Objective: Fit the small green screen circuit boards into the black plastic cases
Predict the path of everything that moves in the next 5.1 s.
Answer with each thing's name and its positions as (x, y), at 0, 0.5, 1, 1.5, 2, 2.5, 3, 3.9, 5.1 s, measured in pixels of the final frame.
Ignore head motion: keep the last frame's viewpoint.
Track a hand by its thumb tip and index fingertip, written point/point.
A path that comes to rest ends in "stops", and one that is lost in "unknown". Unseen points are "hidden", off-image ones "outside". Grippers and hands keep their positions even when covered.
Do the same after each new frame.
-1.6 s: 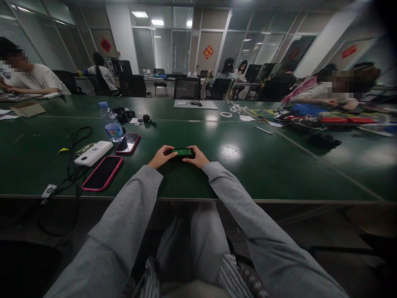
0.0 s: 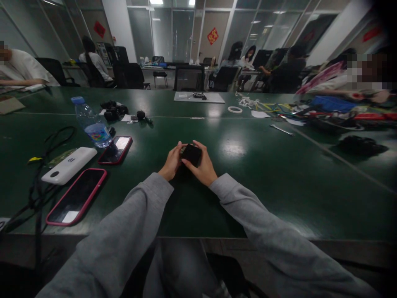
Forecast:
black plastic case: (191, 154) (186, 146) (181, 148) (181, 148) (194, 144) (195, 148) (195, 148) (196, 147) (217, 145)
left hand: (181, 141)/(192, 145) (175, 138)/(190, 143) (168, 138)/(186, 141) (166, 138)/(185, 142) (162, 137)/(179, 139) stops
right hand: (184, 161)/(195, 141) (183, 152)/(193, 136) (182, 156)/(185, 140) (183, 157)/(185, 142) (195, 150)/(198, 137) (195, 147)/(198, 142) (195, 153)/(198, 143) (195, 149)/(199, 144) (218, 150)/(224, 141)

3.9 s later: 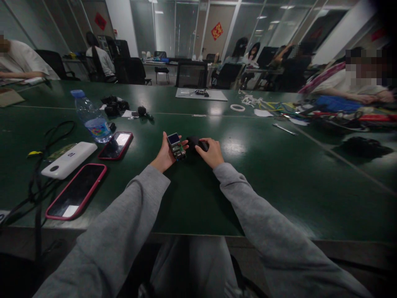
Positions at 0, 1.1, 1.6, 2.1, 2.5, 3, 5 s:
small green circuit board with screen: (177, 147) (177, 146) (175, 146) (176, 146) (171, 142) (191, 139) hidden
black plastic case: (197, 145) (219, 142) (254, 154) outside stops
left hand: (165, 133)/(181, 136) (165, 133)/(181, 136) (163, 133)/(180, 136) (163, 133)/(180, 136) (162, 133)/(179, 136) (167, 128)/(189, 130) (178, 135)/(196, 143)
right hand: (196, 146)/(200, 141) (219, 148)/(226, 138) unknown

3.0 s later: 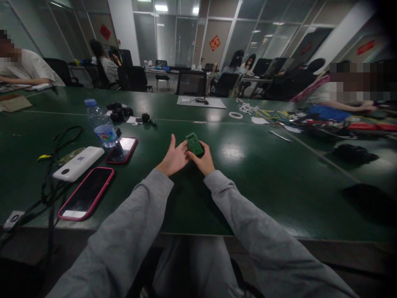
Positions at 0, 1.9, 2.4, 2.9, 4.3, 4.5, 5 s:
small green circuit board with screen: (195, 145) hidden hidden (257, 151) (189, 156) stops
black plastic case: (370, 199) (370, 199) (281, 164) (257, 154) (188, 159) stops
left hand: (174, 135)/(194, 137) (184, 142)/(199, 149) (184, 143)/(199, 150) (180, 140)/(191, 145) (185, 153)/(189, 145) stops

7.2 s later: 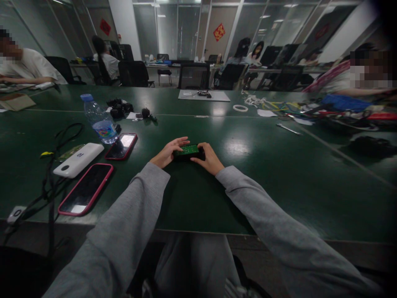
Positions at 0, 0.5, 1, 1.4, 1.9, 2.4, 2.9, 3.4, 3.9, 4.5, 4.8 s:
right hand: (192, 159)/(197, 149) (192, 159)/(197, 149) (191, 160)/(193, 143) (191, 160)/(191, 145) (191, 161)/(191, 149) (191, 160)/(192, 151) (191, 160)/(191, 151) (191, 160)/(191, 151) (191, 161)/(188, 149) stops

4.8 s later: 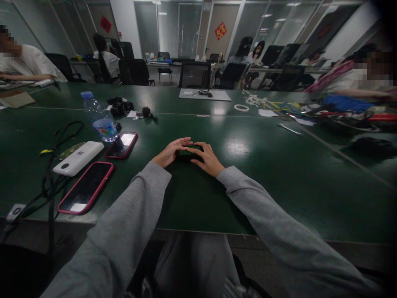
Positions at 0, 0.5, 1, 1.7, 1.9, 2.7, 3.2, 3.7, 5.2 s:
black plastic case: (189, 154) (189, 154) (189, 154) (190, 154) (190, 154) (190, 154) (189, 154) (193, 146) (186, 148)
left hand: (186, 149)/(192, 139) (185, 140)/(191, 139) (185, 140)/(191, 138) (187, 143)/(191, 139) (188, 143)/(191, 138) (186, 140)/(191, 139) (183, 136)/(191, 138) (174, 128)/(190, 136) (176, 133)/(194, 141)
right hand: (192, 160)/(187, 149) (193, 159)/(186, 149) (192, 159)/(186, 149) (193, 160)/(188, 150) (193, 160)/(188, 150) (193, 161)/(192, 149) (192, 161)/(191, 150) (200, 146)/(197, 146) (195, 145)/(184, 157)

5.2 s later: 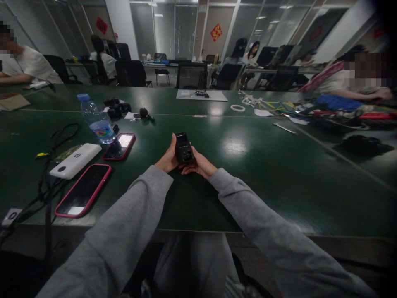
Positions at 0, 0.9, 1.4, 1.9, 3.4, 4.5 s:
black plastic case: (184, 149) (183, 148) (184, 149) (184, 149) (195, 143) (191, 145)
right hand: (192, 145)/(181, 157) (186, 150)/(187, 150) (189, 148)/(187, 151) (183, 156)/(190, 147) (192, 150)/(200, 142) (193, 151)/(195, 141)

